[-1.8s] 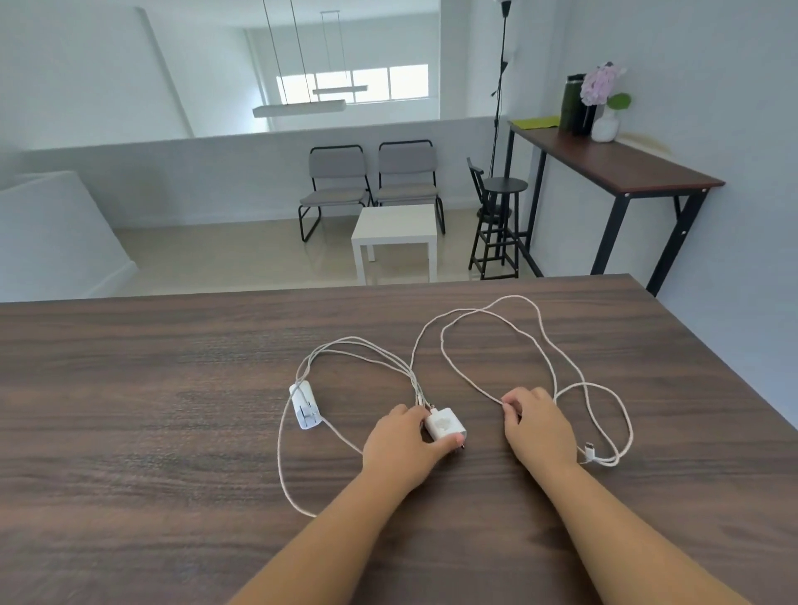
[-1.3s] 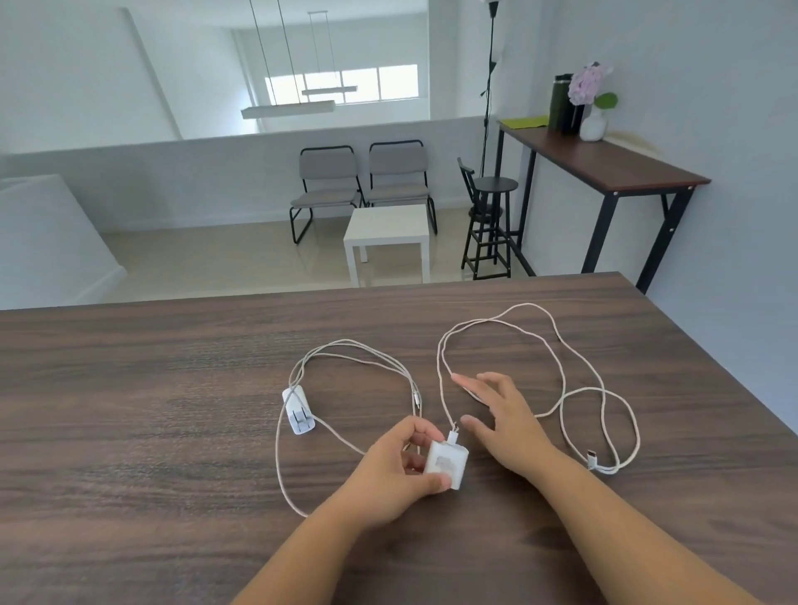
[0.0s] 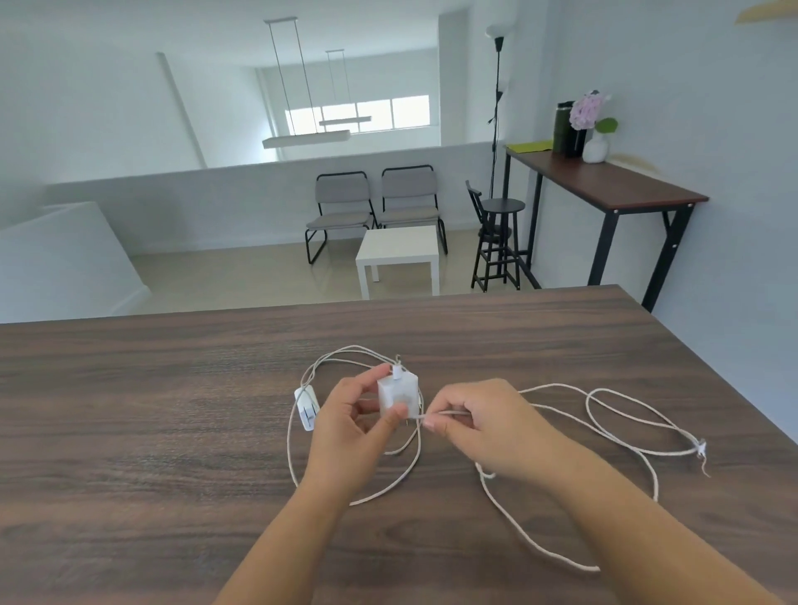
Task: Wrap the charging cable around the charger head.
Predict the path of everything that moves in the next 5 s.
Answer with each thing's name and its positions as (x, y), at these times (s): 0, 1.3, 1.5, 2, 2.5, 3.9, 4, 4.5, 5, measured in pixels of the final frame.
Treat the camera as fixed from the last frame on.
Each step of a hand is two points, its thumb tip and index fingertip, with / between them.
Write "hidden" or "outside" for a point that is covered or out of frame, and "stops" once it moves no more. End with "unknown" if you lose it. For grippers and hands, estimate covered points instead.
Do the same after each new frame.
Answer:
white charger head with attached cable: (399, 393) (392, 370) (402, 387) (419, 427) (403, 402) (407, 426) (410, 430) (426, 431) (393, 378)
left hand: (403, 407)/(391, 369) (392, 383)/(378, 351) (407, 401)/(390, 361) (414, 436)/(418, 383) (398, 415)/(393, 365) (407, 439)/(406, 396) (408, 441)/(407, 400) (418, 440)/(418, 393) (388, 388)/(381, 356)
right hand: (425, 418)/(429, 427) (433, 427)/(433, 439) (433, 419)/(442, 434) (425, 399)/(439, 384) (420, 389)/(410, 402) (416, 381)/(424, 376) (416, 383)/(426, 379) (422, 383)/(420, 387) (425, 409)/(409, 398)

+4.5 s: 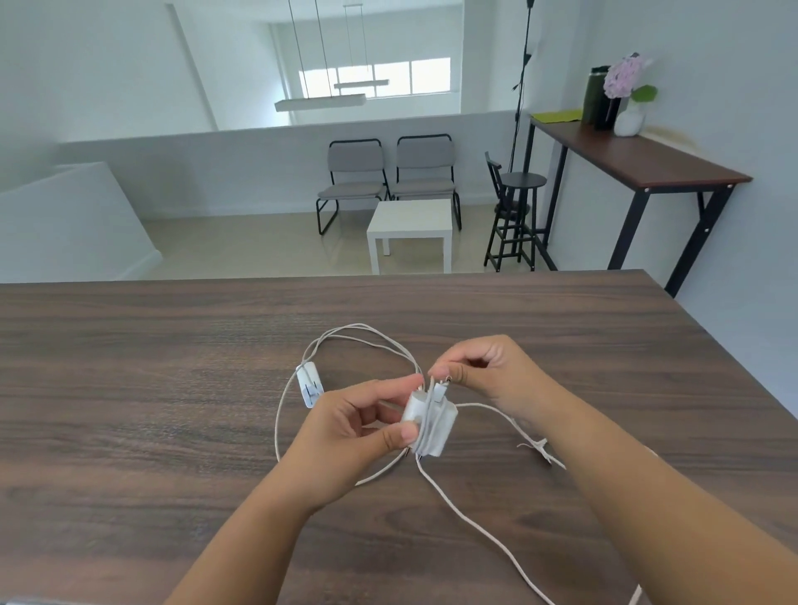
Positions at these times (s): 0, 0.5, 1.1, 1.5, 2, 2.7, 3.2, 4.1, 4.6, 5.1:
white charger head with attached cable: (430, 420) (398, 362) (389, 365) (404, 380) (410, 395) (427, 391) (421, 386) (388, 363) (445, 400) (452, 417)
left hand: (421, 432)/(424, 381) (392, 374)/(386, 339) (378, 375)/(378, 352) (397, 390)/(395, 349) (396, 398)/(410, 359) (411, 393)/(417, 362) (403, 378)/(404, 360) (385, 365)/(385, 343) (454, 414)/(454, 376) (451, 437)/(447, 393)
right hand: (429, 370)/(427, 373) (431, 397)/(414, 383) (429, 417)/(421, 424) (418, 390)/(429, 390) (415, 373)/(426, 372) (452, 372)/(439, 378) (428, 424)/(425, 429) (465, 418)/(460, 428) (495, 369)/(494, 363) (452, 376)/(441, 369)

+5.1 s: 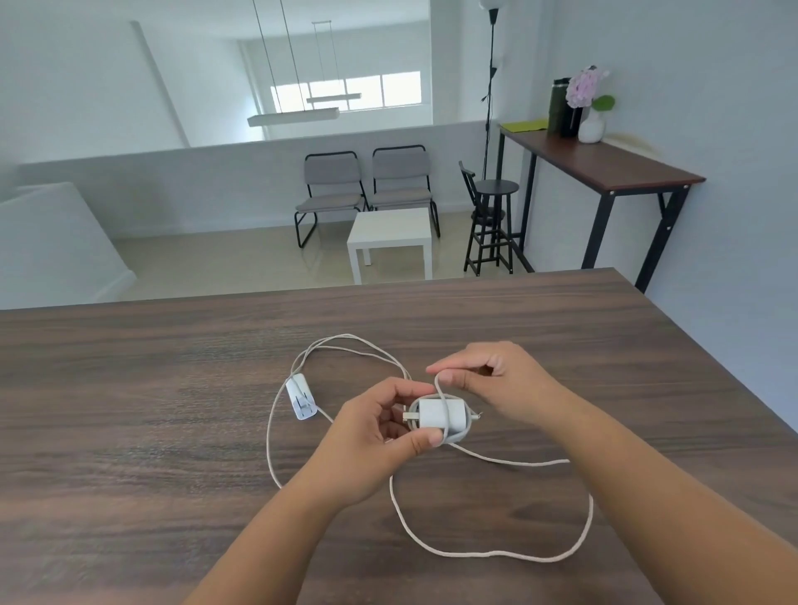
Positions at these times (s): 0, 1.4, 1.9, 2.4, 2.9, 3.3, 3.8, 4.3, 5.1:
white charger head with attached cable: (441, 417) (450, 412) (413, 344) (406, 276) (405, 271) (385, 274) (356, 276) (399, 290) (410, 355)
left hand: (441, 436)/(435, 394) (446, 430)/(445, 386) (404, 357)/(408, 334) (394, 287)/(405, 278) (395, 281)/(398, 270) (379, 284)/(374, 277) (348, 288)/(343, 272) (389, 302)/(388, 285) (407, 366)/(413, 332)
right hand: (440, 378)/(428, 372) (457, 382)/(446, 385) (441, 380)/(422, 377) (447, 381)/(434, 367) (491, 346)/(490, 342) (476, 353)/(468, 350) (513, 325)/(513, 323) (415, 340)/(408, 311) (424, 343)/(426, 350)

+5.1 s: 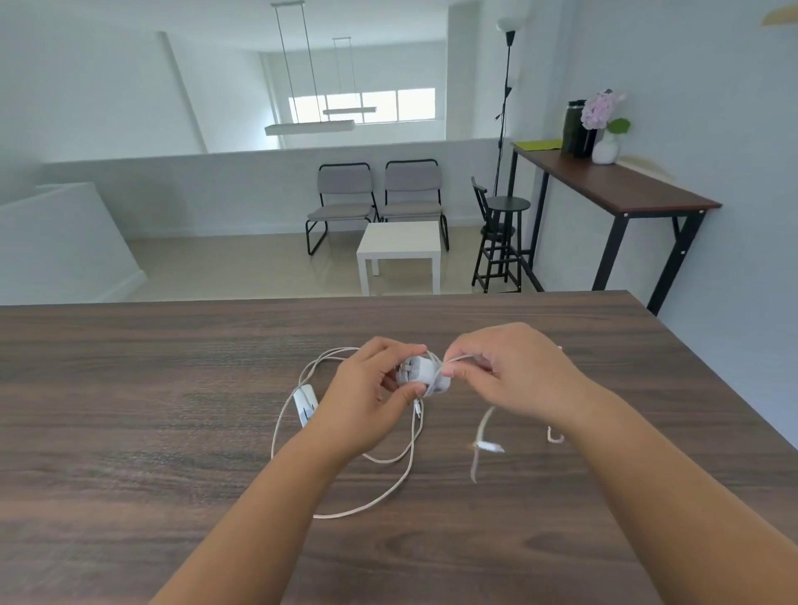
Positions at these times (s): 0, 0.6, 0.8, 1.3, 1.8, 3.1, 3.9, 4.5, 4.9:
white charger head with attached cable: (424, 373) (429, 354) (409, 335) (430, 351) (428, 362) (426, 333) (439, 356) (454, 398) (453, 365)
left hand: (420, 384)/(428, 350) (415, 366)/(421, 332) (394, 343)/(397, 325) (428, 361)/(422, 330) (424, 368)/(425, 340) (407, 338)/(420, 325) (434, 362)/(425, 342) (441, 394)/(455, 369) (433, 359)/(446, 341)
right hand: (440, 362)/(441, 369) (446, 367)/(426, 361) (430, 390)/(410, 381) (453, 388)/(444, 392) (458, 361)/(454, 371) (451, 394)/(449, 397) (447, 374)/(454, 379) (468, 364)/(466, 371) (459, 387)/(456, 390)

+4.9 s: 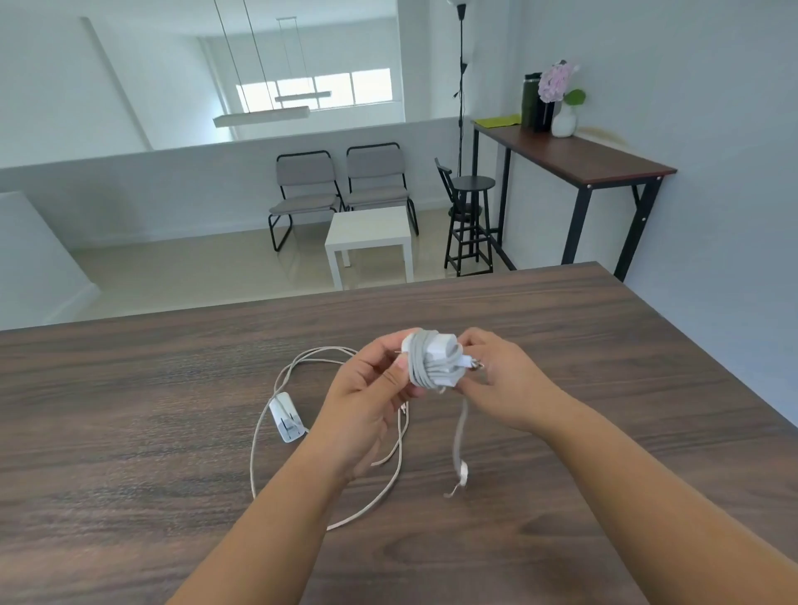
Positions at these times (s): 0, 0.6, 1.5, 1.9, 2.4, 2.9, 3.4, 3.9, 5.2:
white charger head with attached cable: (435, 359) (395, 302) (414, 322) (411, 311) (464, 379) (456, 372) (424, 342) (435, 374) (428, 367)
left hand: (414, 357)/(426, 336) (376, 313)/(389, 290) (392, 325)/(401, 305) (392, 317)/(405, 297) (448, 375)/(458, 357) (438, 371)/(449, 351) (405, 344)/(409, 327) (426, 377)/(434, 349) (416, 372)/(415, 345)
right hand: (443, 381)/(441, 384) (461, 418)/(454, 425) (454, 361)/(441, 335) (431, 337)/(414, 335) (481, 294)/(466, 304) (462, 336)/(452, 345) (447, 370)/(445, 368) (455, 357)/(463, 361) (442, 389)/(447, 392)

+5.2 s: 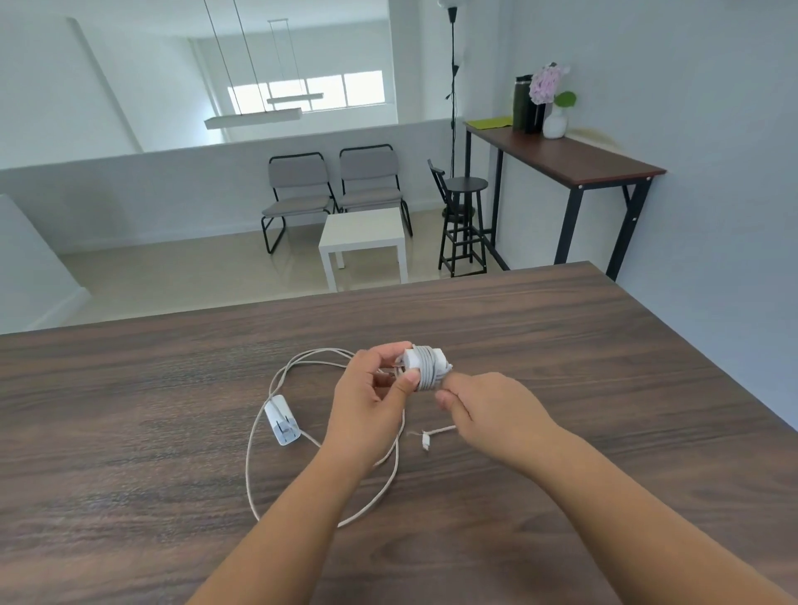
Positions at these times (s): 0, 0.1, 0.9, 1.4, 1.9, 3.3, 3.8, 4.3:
white charger head with attached cable: (424, 367) (425, 370) (435, 364) (417, 346) (429, 388) (435, 381) (444, 391) (434, 399)
left hand: (412, 372)/(410, 345) (420, 376)/(421, 348) (419, 365)/(428, 344) (401, 353)/(400, 333) (426, 391)/(434, 363) (434, 383)/(440, 356) (434, 390)/(446, 373) (411, 382)/(446, 387)
right hand: (438, 389)/(443, 392) (438, 390)/(440, 394) (451, 346)/(457, 377) (436, 380)/(450, 388) (448, 379)/(453, 384) (460, 370)/(467, 356) (469, 344)/(493, 330) (472, 353)/(485, 323)

